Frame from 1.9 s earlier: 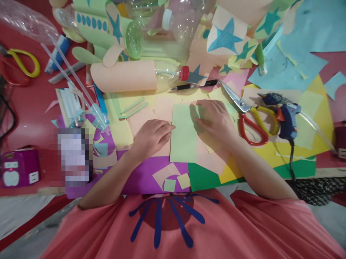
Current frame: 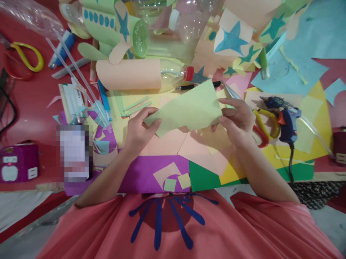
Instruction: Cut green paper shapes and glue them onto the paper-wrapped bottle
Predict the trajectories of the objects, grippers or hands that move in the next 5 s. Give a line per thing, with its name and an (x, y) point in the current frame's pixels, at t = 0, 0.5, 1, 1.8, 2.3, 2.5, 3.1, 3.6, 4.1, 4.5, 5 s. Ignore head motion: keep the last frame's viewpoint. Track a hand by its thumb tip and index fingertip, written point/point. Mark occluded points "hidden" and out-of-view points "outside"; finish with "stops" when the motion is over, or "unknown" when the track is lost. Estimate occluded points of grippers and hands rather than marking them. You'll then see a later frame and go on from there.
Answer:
light green paper sheet: (188, 109) (176, 126) (176, 126) (174, 124) (177, 130) (177, 130) (175, 122) (175, 123) (176, 125) stops
left hand: (157, 118)/(159, 114) (154, 119)/(163, 118) (153, 117)/(161, 114) (181, 142)/(187, 132) (176, 139)/(183, 134) (183, 146)/(186, 139) (183, 148)/(188, 130) (188, 149)/(186, 130) (181, 144)/(186, 124) (181, 144)/(183, 125) (181, 144)/(183, 125)
right hand: (216, 118)/(213, 103) (194, 128)/(189, 107) (198, 122)/(189, 117) (201, 120)/(191, 123) (200, 124)/(190, 128) (202, 119)/(194, 124) (199, 121)/(185, 120) (194, 126)/(183, 126) (194, 126)/(184, 126) (193, 126)/(184, 127) (207, 113)/(200, 113)

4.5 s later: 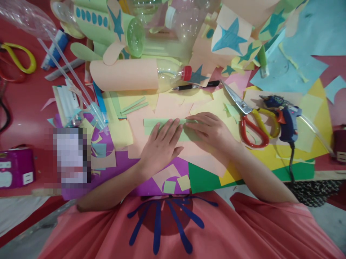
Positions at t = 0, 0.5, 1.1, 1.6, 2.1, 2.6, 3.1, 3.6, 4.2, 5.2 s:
right hand: (192, 127)/(182, 127) (206, 113)/(199, 113) (201, 119)/(196, 120) (201, 118)/(195, 121) (193, 131)/(181, 126) (187, 140)/(179, 127) (187, 140)/(178, 133) (187, 142)/(179, 133) (185, 149)/(180, 133) (183, 139)/(178, 133)

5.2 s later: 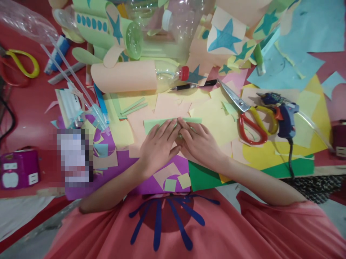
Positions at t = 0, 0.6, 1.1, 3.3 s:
light green paper sheet: (175, 126) (175, 127) (174, 128) (167, 92)
left hand: (179, 143)/(179, 124) (163, 144)/(160, 124) (162, 144)/(160, 125) (149, 111)/(165, 112)
right hand: (183, 138)/(178, 133) (202, 134)/(194, 125) (203, 135)/(197, 119) (245, 126)/(251, 107)

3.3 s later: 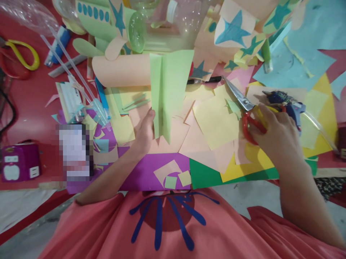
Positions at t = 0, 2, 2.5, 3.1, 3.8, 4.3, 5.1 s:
light green paper sheet: (169, 88) (148, 84) (153, 81) (155, 81) (154, 78) (164, 86) (163, 85)
scissors with red and yellow handles: (251, 110) (220, 154) (216, 153) (210, 152) (211, 151) (211, 152) (208, 150)
left hand: (151, 107)/(167, 109) (153, 107)/(157, 109) (158, 110)/(162, 114) (158, 110)/(164, 110) (159, 111)/(164, 111) (166, 120)/(171, 112) (166, 121)/(167, 109)
right hand: (248, 125)/(255, 106) (226, 164)/(217, 166) unknown

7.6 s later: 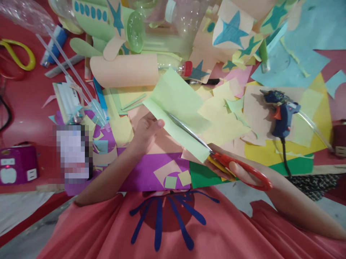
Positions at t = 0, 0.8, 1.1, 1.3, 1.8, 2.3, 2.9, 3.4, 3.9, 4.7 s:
light green paper sheet: (178, 108) (177, 110) (177, 110) (178, 112) (184, 117) (183, 117) (183, 122) (185, 122) (184, 110) (184, 110)
scissors with red and yellow handles: hidden (209, 153) (209, 152) (209, 152) (204, 152) (202, 152) (201, 153) (198, 151) (211, 132) (217, 116)
left hand: (164, 121)/(169, 117) (165, 117)/(166, 116) (166, 114)/(158, 122) (170, 117)/(158, 120) (174, 122)/(162, 124) (173, 121)/(165, 107) (172, 115)/(164, 134) (174, 116)/(166, 134) (167, 112)/(158, 130) (178, 122)/(165, 128)

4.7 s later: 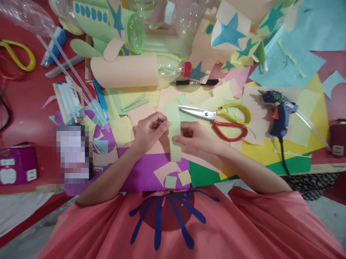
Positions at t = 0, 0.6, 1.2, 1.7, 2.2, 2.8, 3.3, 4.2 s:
narrow light green paper strip: (175, 132) (188, 122) (192, 124) (190, 125) (187, 119) stops
left hand: (178, 122)/(164, 128) (168, 123)/(165, 118) (175, 135)/(177, 116) (174, 129)/(176, 114) (171, 123)/(170, 117) (173, 122)/(169, 119) stops
right hand: (168, 138)/(182, 139) (183, 117)/(188, 127) (177, 119)/(184, 129) stops

